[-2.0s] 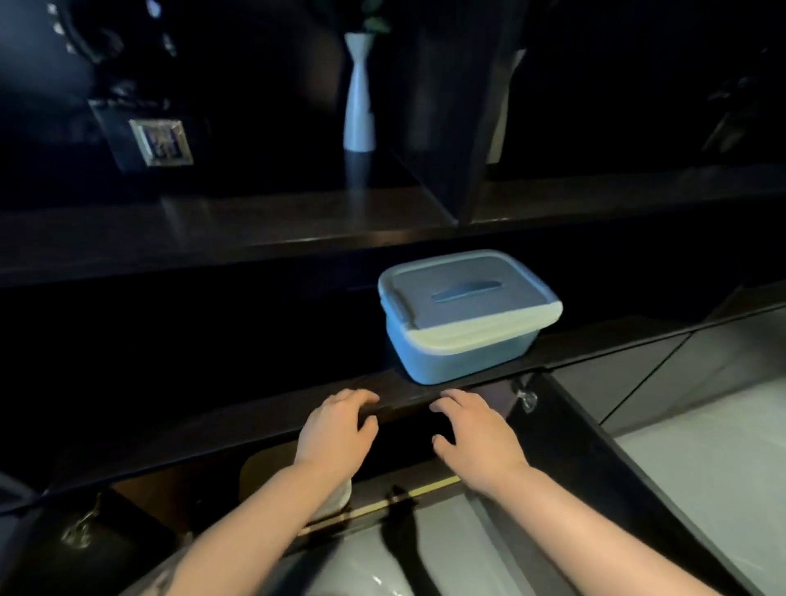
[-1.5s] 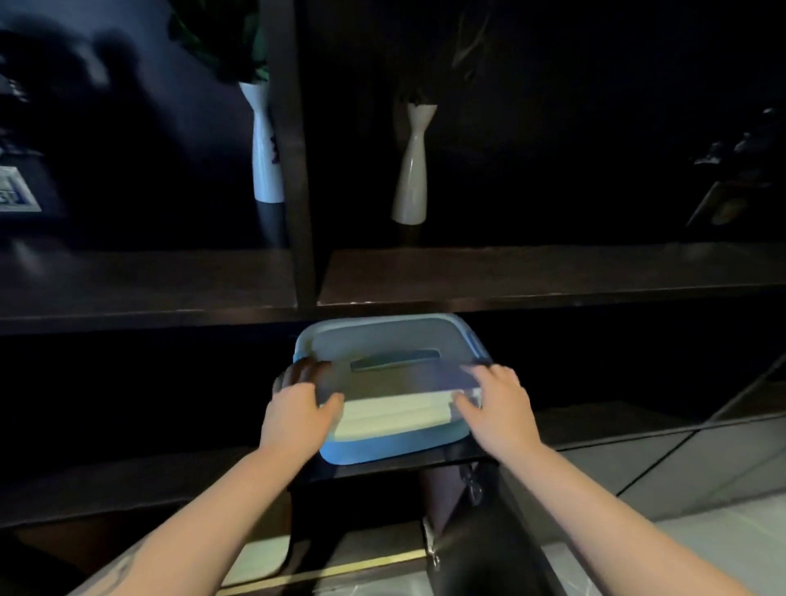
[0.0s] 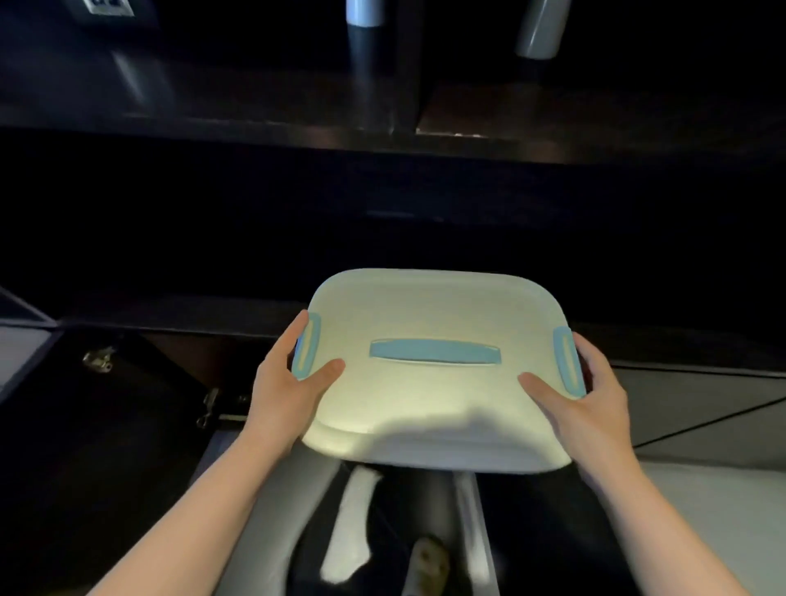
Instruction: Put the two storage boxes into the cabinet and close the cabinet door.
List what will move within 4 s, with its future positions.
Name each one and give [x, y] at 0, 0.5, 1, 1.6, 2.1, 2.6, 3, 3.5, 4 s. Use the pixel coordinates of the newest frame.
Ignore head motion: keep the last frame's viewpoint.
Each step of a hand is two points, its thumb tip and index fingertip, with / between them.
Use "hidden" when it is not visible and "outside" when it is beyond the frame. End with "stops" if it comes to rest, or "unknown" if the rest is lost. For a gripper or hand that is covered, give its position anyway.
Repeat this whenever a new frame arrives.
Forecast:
blue storage box with white lid: [436, 366] [401, 487] [407, 465] [416, 420] [410, 405] [408, 393] [407, 389] stops
left hand: [342, 361]/[306, 308] [339, 487]/[327, 443] [361, 481]/[345, 442] [377, 424]/[364, 400] [395, 433]/[397, 412] [392, 418]/[396, 398] [390, 414]/[391, 396] [371, 417]/[368, 405] [306, 384]/[298, 361]
right hand: [518, 380]/[560, 334] [471, 503]/[487, 461] [452, 468]/[467, 443] [452, 423]/[467, 411] [419, 435]/[417, 415] [418, 423]/[414, 400] [415, 419]/[414, 399] [404, 439]/[405, 419] [349, 420]/[348, 392]

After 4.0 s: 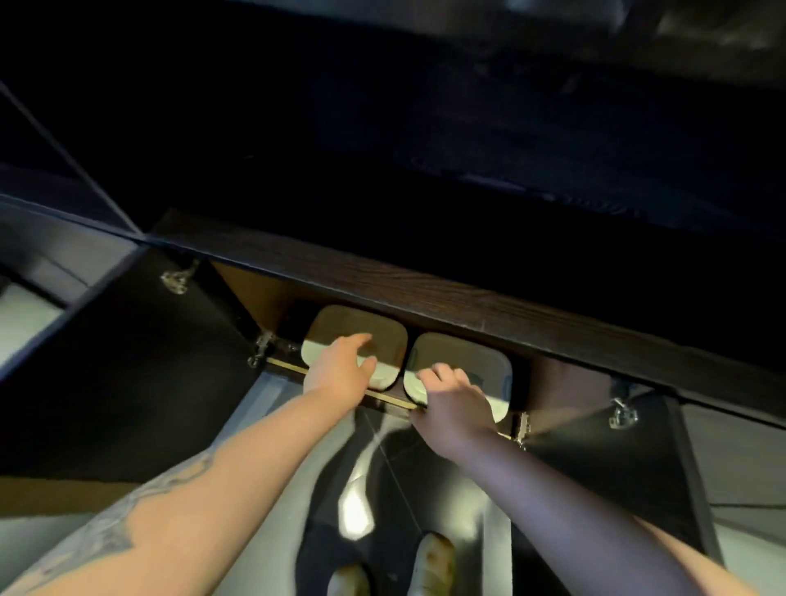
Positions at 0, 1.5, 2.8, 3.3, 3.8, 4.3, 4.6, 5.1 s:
dark left-hinged cabinet door: [123, 375] [205, 398] [273, 341] [292, 334] stops
dark right-hinged cabinet door: [620, 473] [620, 473] [620, 473] [620, 473] [593, 530] [555, 530] [521, 490] [514, 444]
left hand: [373, 353]/[368, 327] outside [349, 340]/[333, 349] [435, 477]/[433, 486] outside outside outside/[466, 591] [374, 442]/[374, 427]
right hand: [412, 402]/[415, 372] outside [357, 342]/[374, 341] [461, 494]/[488, 492] outside outside outside/[497, 577] [384, 421]/[410, 423]

